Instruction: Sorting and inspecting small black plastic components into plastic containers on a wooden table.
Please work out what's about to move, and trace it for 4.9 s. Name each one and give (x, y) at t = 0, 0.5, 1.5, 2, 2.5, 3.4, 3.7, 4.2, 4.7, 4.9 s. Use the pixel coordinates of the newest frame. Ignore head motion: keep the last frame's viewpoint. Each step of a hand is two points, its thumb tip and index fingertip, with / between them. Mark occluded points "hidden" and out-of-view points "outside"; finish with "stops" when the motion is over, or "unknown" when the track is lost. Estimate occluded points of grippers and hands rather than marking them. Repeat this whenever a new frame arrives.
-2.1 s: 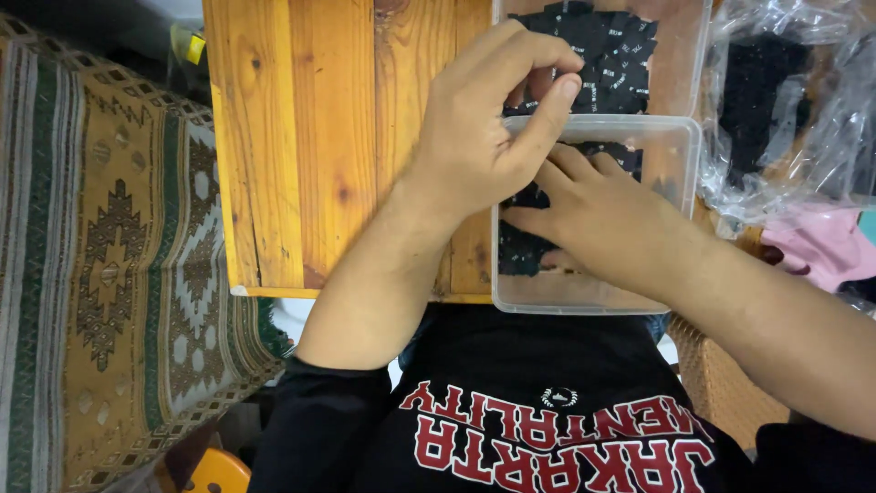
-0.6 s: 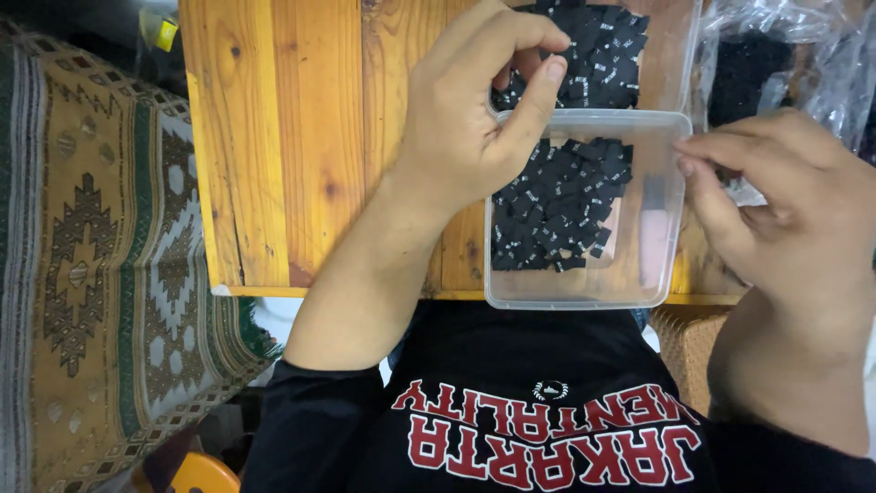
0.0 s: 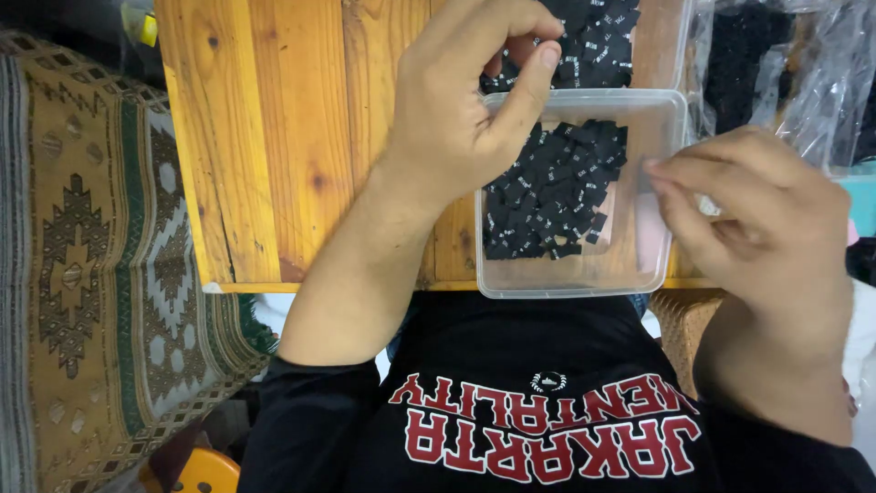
left hand: (544, 47)/(555, 49) (543, 39)/(554, 37) (537, 38)/(548, 37) (533, 35)/(543, 39) (566, 84)/(573, 88) (543, 44)/(556, 12) (524, 32)/(553, 30) (541, 46)/(556, 32) (582, 121)/(609, 72) (589, 121)/(617, 74)
right hand: (661, 170)/(652, 169) (590, 256)/(541, 266) (676, 148)/(666, 120) (580, 207)/(564, 187) (612, 192)/(617, 145) (531, 251)/(517, 241) (515, 253)/(520, 248) (521, 246)/(512, 243) (583, 160)/(598, 143) (591, 148)/(603, 129)

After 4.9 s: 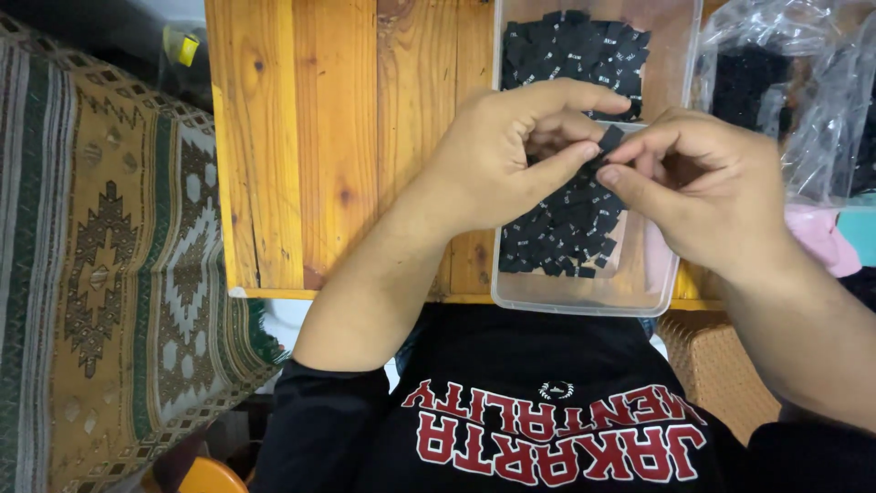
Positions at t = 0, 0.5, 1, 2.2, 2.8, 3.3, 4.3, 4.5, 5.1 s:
bunch of small black size labels: (609, 140) (603, 140) (588, 132) (529, 75) (516, 62) (515, 58) stops
left hand: (599, 148)/(625, 108) (586, 161)/(619, 100) (583, 145)/(603, 89) (532, 83)/(550, 16) (530, 79)/(538, 14) (524, 72)/(536, 16) stops
right hand: (600, 172)/(611, 156) (610, 149)/(634, 130) (630, 143)/(650, 134) (564, 184)/(564, 173) (556, 232)/(556, 178) (590, 212)/(571, 191) (580, 255)/(573, 242) (572, 241)/(559, 173) (573, 247)/(540, 188)

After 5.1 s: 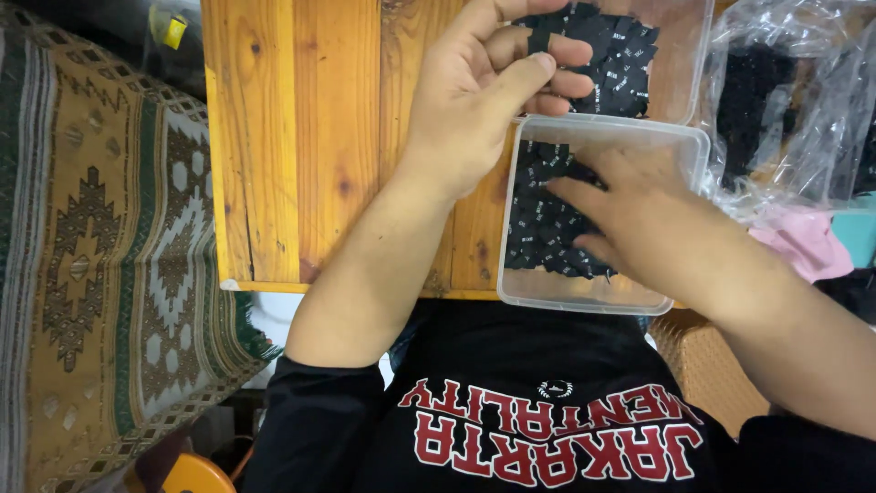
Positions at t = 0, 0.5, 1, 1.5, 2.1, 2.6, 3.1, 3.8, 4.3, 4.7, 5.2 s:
bunch of small black size labels: (539, 42) (538, 43) (538, 40) (537, 38) (535, 39) (537, 41) (536, 38) (534, 39) (545, 48) (568, 77) (575, 103)
left hand: (548, 55)/(560, 5) (548, 57)/(559, 5) (548, 53)/(560, 5) (545, 54)/(557, 3) (542, 53)/(556, 6) (545, 55)/(554, 11) (542, 52)/(552, 5) (539, 54)/(551, 4) (546, 55)/(563, 9) (571, 90)/(600, 47) (594, 123)/(609, 105)
right hand: (583, 243)/(552, 183) (544, 245)/(523, 205) (591, 227)/(565, 212) (621, 204)/(595, 176) (594, 248)/(622, 247) (581, 258)/(549, 231) (652, 218)/(637, 236) (582, 236)/(591, 220) (594, 222)/(601, 232) (599, 220)/(598, 224) (618, 219)/(613, 221)

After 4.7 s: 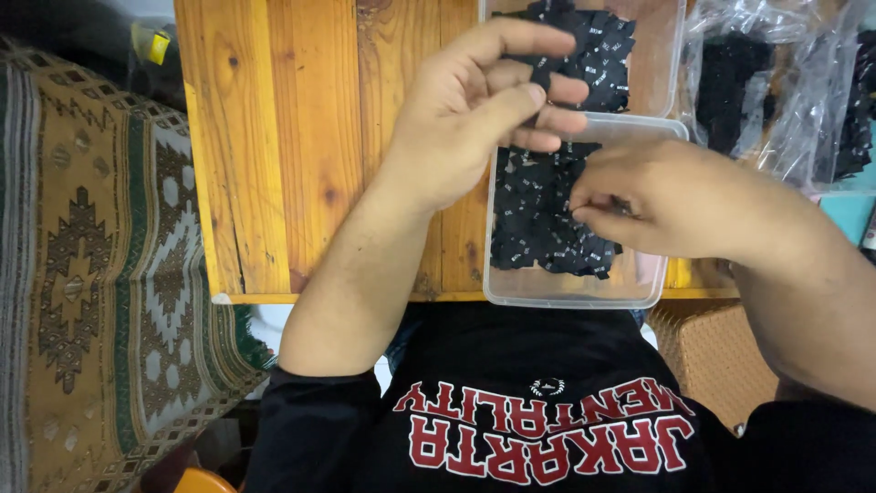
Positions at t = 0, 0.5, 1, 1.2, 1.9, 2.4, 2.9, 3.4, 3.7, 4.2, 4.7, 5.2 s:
bunch of small black size labels: (539, 78) (547, 104) (539, 90) (547, 95) (558, 135) (538, 94) (534, 91) (561, 134) (559, 127) (527, 81) (530, 80) (545, 107)
left hand: (542, 91)/(568, 47) (567, 122)/(580, 105) (554, 103)/(572, 86) (556, 109)/(575, 89) (554, 135)/(593, 71) (537, 90)/(555, 31) (535, 87)/(553, 36) (562, 127)/(594, 84) (567, 132)/(583, 78) (549, 99)/(543, 38) (549, 92)/(558, 50) (538, 95)/(575, 60)
right hand: (583, 217)/(582, 221) (601, 215)/(596, 217) (579, 199)/(588, 209) (601, 199)/(590, 195) (596, 115)/(598, 98) (561, 233)/(557, 239) (555, 225)/(558, 225) (571, 156)/(586, 151) (579, 143)/(622, 161) (564, 250)/(570, 240) (572, 235)/(567, 233) (610, 143)/(610, 136)

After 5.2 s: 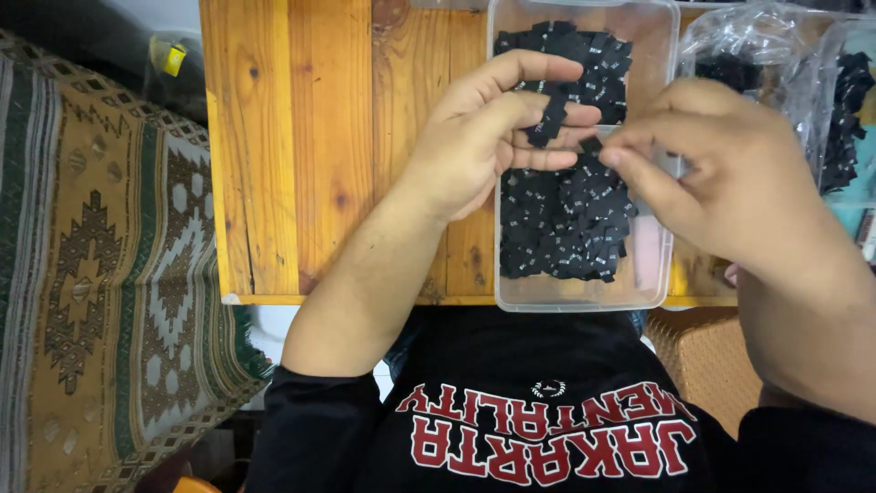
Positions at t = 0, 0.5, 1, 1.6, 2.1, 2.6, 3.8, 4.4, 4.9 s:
bunch of small black size labels: (549, 118) (550, 120) (545, 92) (543, 92) (543, 90) (540, 87) (540, 89) (561, 135) (543, 118)
left hand: (542, 106)/(576, 75) (551, 107)/(573, 75) (553, 95)/(562, 66) (554, 98)/(559, 67) (551, 95)/(557, 65) (548, 92)/(553, 61) (545, 89)/(551, 64) (557, 124)/(593, 91) (533, 89)/(574, 76)
right hand: (609, 151)/(609, 145) (586, 114)/(622, 120) (623, 192)/(613, 201) (612, 183)/(583, 171) (594, 248)/(579, 223) (579, 208)/(532, 184) (575, 205)/(582, 208) (575, 144)/(574, 135) (611, 128)/(612, 129)

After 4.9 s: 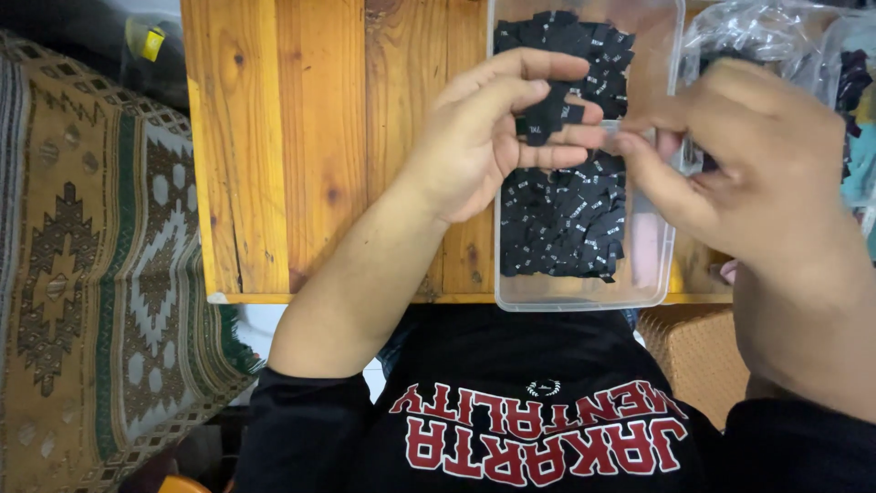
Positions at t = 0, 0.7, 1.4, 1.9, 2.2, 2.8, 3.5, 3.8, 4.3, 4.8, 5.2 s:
bunch of small black size labels: (549, 114) (537, 98) (543, 123) (474, 62) stops
left hand: (539, 83)/(582, 70) (534, 75)/(566, 59) (540, 79)/(580, 83) (452, 37)/(484, 29) (455, 35)/(489, 28) (461, 37)/(497, 34) (457, 34)/(488, 32) (454, 34)/(488, 33) (454, 37)/(488, 32) (459, 33)/(498, 40) (454, 34)/(490, 36)
right hand: (620, 125)/(621, 126) (555, 176)/(571, 191) (577, 126)/(572, 113) (597, 255)/(606, 262) (555, 222)/(555, 209) (561, 222)/(537, 200) (578, 259)/(592, 264) (580, 231)/(586, 234) (525, 233)/(501, 227) (621, 247)/(609, 261) (591, 200)/(558, 189)

